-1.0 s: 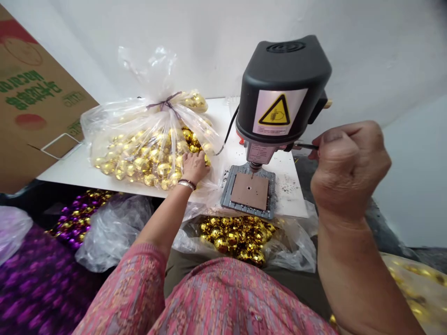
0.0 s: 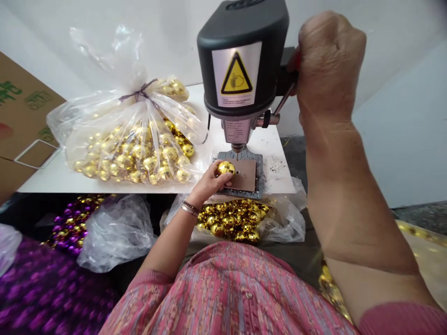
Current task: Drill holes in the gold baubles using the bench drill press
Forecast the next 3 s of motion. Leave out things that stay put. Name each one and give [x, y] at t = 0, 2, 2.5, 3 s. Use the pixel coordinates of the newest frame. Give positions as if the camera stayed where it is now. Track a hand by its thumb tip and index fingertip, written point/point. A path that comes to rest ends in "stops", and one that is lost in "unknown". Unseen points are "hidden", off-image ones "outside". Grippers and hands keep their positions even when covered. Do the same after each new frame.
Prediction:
drill press feed lever with red grip: [286, 96] [287, 100] [282, 123] [276, 131]
gold bauble: [226, 169] [238, 166] stops
left hand: [233, 172]/[229, 164] [242, 176]/[239, 159] [242, 177]/[240, 159] [243, 177]/[243, 164]
right hand: [314, 14]/[304, 51] [315, 15]/[306, 54] [295, 106]/[299, 120] [280, 135]/[285, 145]

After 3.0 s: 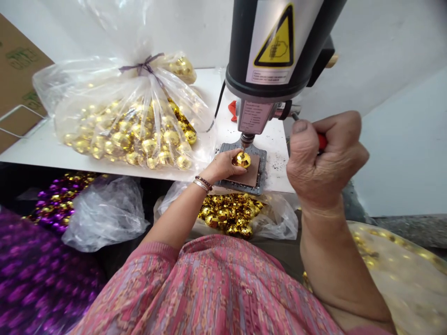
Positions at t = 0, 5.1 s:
left hand: [245, 170]/[246, 157] [149, 157]/[144, 148]

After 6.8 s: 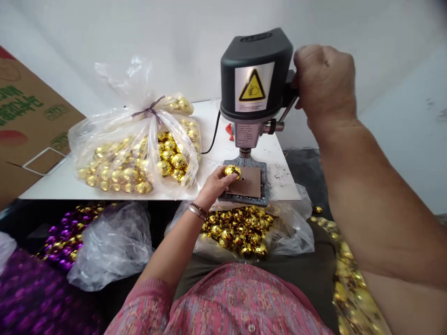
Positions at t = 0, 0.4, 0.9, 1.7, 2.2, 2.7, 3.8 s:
drill press feed lever with red grip: [289, 111] [288, 108] [289, 108] [283, 136] [283, 139] [288, 124] [288, 127]
gold bauble: [233, 173] [238, 172] [244, 174] [246, 174] [246, 174] [240, 179] hidden
left hand: [239, 174]/[235, 171] [244, 175]/[240, 170] [248, 183]/[242, 165] [248, 183]/[241, 165] [249, 183]/[242, 165] [246, 187]/[241, 174] [186, 187]/[184, 176]

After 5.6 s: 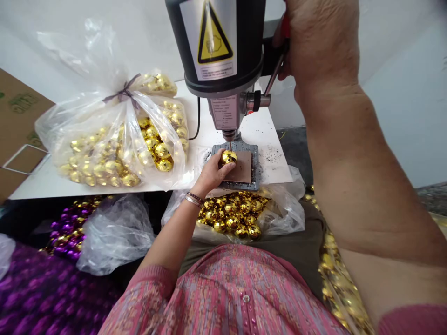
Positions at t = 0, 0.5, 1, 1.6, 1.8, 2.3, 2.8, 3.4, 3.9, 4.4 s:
drill press feed lever with red grip: hidden hidden [277, 76] [269, 113] [267, 114] [265, 121] [278, 94] [274, 99] [274, 101] [275, 102]
gold bauble: [228, 158] [229, 156] [234, 159] [235, 158] [235, 159] [236, 160] [222, 191] hidden hidden hidden
gold bauble: hidden hidden hidden hidden hidden hidden hidden hidden [154, 175] [103, 235]
left hand: [233, 163]/[230, 152] [235, 163]/[232, 153] [238, 168]/[234, 151] [239, 169]/[234, 150] [239, 169]/[235, 151] [239, 168]/[236, 153] [224, 203]/[223, 180] [166, 159]/[165, 141] [151, 180]/[159, 172] [95, 235]/[98, 230]

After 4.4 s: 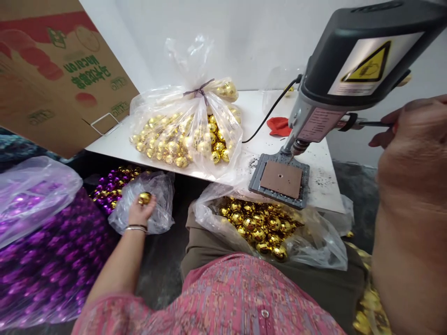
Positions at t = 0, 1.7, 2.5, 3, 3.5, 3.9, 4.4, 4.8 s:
drill press feed lever with red grip: [377, 124] [392, 102] hidden hidden [388, 100] [381, 124] [369, 134] [366, 137]
gold bauble: hidden [243, 160] [273, 167] [280, 170] [283, 171] stops
left hand: [139, 195]/[143, 192] [243, 156]/[240, 158] [280, 174]/[276, 165] [280, 179]/[282, 162] [285, 181]/[284, 165] [285, 181]/[286, 168] stops
right hand: [415, 109]/[391, 121] [446, 44]/[404, 74] unknown

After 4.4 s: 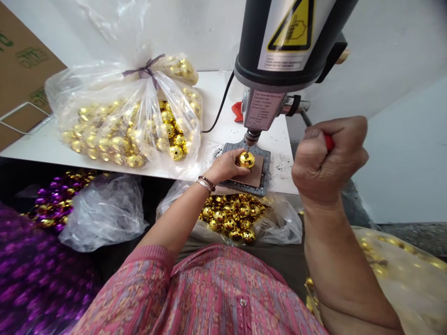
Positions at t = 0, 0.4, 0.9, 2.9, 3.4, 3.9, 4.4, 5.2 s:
drill press feed lever with red grip: [307, 121] [305, 124] [322, 95] hidden hidden [329, 83] [311, 117] [298, 129]
gold bauble: hidden hidden hidden [232, 158] [243, 159] [245, 160] stops
left hand: [247, 172]/[250, 158] [248, 172]/[249, 159] [244, 179]/[244, 163] [238, 160]/[236, 157] [245, 168]/[244, 154] [249, 171]/[247, 153] stops
right hand: [313, 134]/[305, 138] [307, 145]/[297, 143] [370, 35]/[356, 68] unknown

